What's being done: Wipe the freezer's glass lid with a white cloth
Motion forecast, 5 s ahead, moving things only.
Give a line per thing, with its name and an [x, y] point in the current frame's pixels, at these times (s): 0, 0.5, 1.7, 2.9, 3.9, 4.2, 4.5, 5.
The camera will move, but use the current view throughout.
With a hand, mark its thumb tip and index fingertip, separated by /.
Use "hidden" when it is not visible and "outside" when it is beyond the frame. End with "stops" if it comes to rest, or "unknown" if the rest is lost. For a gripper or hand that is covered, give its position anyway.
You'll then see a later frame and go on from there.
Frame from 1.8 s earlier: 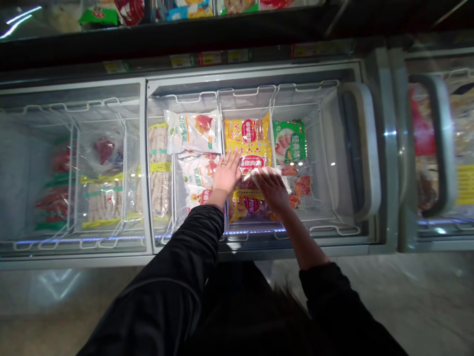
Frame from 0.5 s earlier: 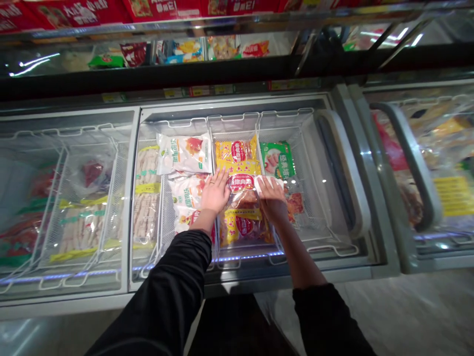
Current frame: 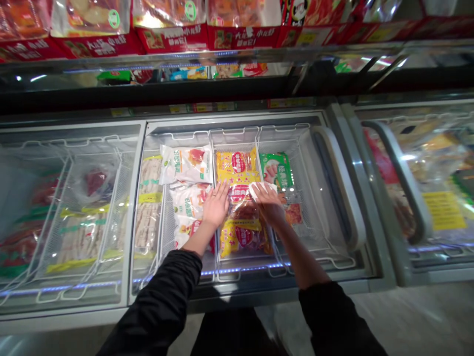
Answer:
white cloth: [263, 191] [248, 180] [241, 146] [246, 181] [261, 206] [246, 199] [264, 211] [243, 216]
left hand: [225, 198]/[230, 184] [223, 165]/[225, 152] [223, 168]/[226, 155] [223, 168]/[224, 155] [224, 226]/[224, 210] stops
right hand: [257, 198]/[251, 185] [241, 190]/[235, 176] [234, 151]/[231, 142] [240, 191]/[233, 178] [255, 215]/[249, 199] [241, 209]/[234, 194] [260, 221]/[251, 208] [242, 228]/[232, 216]

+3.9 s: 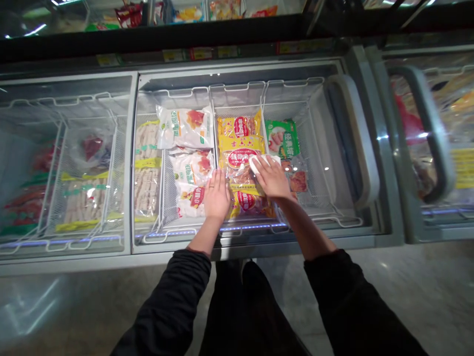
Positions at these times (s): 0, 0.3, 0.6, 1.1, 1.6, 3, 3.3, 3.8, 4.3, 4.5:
white cloth: [264, 164] [249, 158] [268, 170] [245, 175] [258, 157] [257, 196] [279, 182] [282, 195] [286, 209] [275, 200]
left hand: [225, 185]/[224, 169] [225, 186]/[225, 169] [224, 187]/[225, 168] [224, 186]/[224, 168] [223, 186]/[224, 168] [224, 185]/[223, 168] [228, 192]/[229, 177] [237, 220]/[241, 203] stops
right hand: [257, 174]/[252, 159] [243, 167]/[235, 153] [263, 181]/[254, 167] [243, 187]/[233, 175] [249, 168]/[243, 151] [256, 207]/[247, 193] [269, 192]/[267, 176] [273, 205]/[269, 188] [278, 219]/[271, 202] [266, 213]/[260, 196]

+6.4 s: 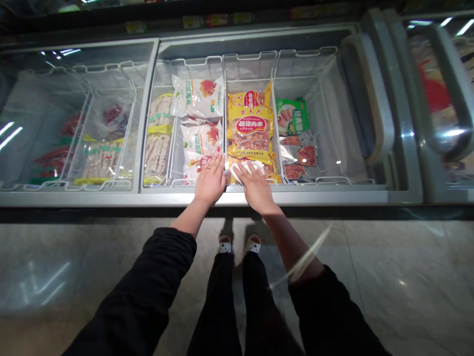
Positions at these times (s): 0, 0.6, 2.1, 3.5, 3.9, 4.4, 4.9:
white cloth: [247, 169] [244, 176] [232, 139] [247, 144] [238, 138] [240, 122] [249, 119]
left hand: [221, 173]/[224, 156] [216, 171]/[217, 154] [221, 175]/[222, 157] [218, 130]/[220, 114] [216, 130]/[216, 115] stops
right hand: [250, 183]/[235, 167] [244, 186]/[231, 172] [225, 150]/[219, 136] [242, 155]/[235, 142] [233, 149]/[224, 136] [234, 133]/[226, 120] [242, 129]/[235, 114]

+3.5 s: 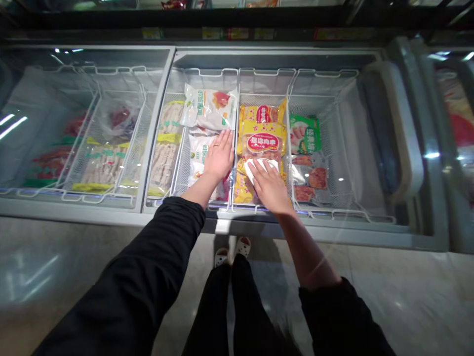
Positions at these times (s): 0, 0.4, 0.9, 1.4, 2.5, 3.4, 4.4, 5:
white cloth: [261, 168] [251, 161] [254, 144] [264, 141] [266, 139] [249, 136] [265, 119] [263, 115]
left hand: [230, 151]/[233, 133] [228, 150]/[229, 134] [227, 150]/[230, 135] [226, 150]/[229, 136] [228, 152]/[231, 135] [227, 152]/[231, 135] [224, 118]/[229, 104] [225, 119]/[228, 106]
right hand: [254, 179]/[247, 164] [245, 172]/[236, 157] [246, 155]/[239, 140] [255, 151]/[249, 135] [258, 148]/[254, 133] [242, 145]/[237, 131] [255, 128]/[254, 110] [253, 123]/[250, 107]

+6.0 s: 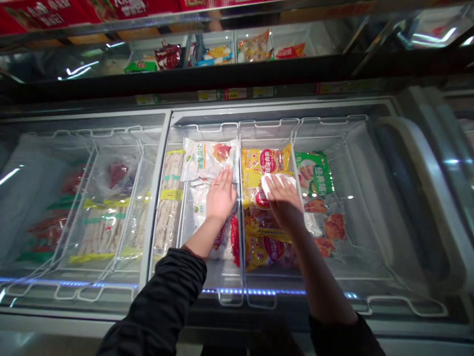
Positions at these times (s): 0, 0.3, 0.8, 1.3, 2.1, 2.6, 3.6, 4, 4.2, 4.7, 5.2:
white cloth: [278, 184] [264, 162] [277, 169] [278, 182] [279, 165] [282, 171] [265, 154] [273, 141] [261, 149] [263, 139] [273, 138]
left hand: [230, 187]/[233, 171] [230, 187]/[233, 171] [230, 189]/[234, 170] [231, 188]/[235, 168] [227, 183]/[234, 164] [234, 156]/[236, 140] stops
right hand: [268, 192]/[264, 176] [255, 170]/[251, 154] [266, 178]/[264, 160] [267, 190]/[265, 173] [268, 173]/[267, 153] [271, 180]/[269, 160] [258, 166]/[252, 146] [262, 149]/[260, 132] [254, 160]/[247, 144] [253, 148]/[248, 133] [263, 146]/[260, 127]

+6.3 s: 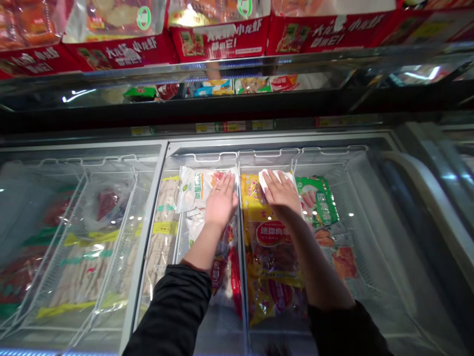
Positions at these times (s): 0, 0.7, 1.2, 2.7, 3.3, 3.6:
white cloth: [276, 180] [268, 163] [273, 169] [257, 160] [253, 155] [271, 152]
left hand: [232, 193]/[234, 176] [232, 194]/[236, 177] [236, 181]/[237, 170] [233, 169]/[238, 155] stops
right hand: [267, 188]/[262, 172] [259, 169]/[256, 156] [264, 178]/[259, 164] [250, 169]/[243, 155] [246, 165]/[239, 151] [261, 161]/[257, 145]

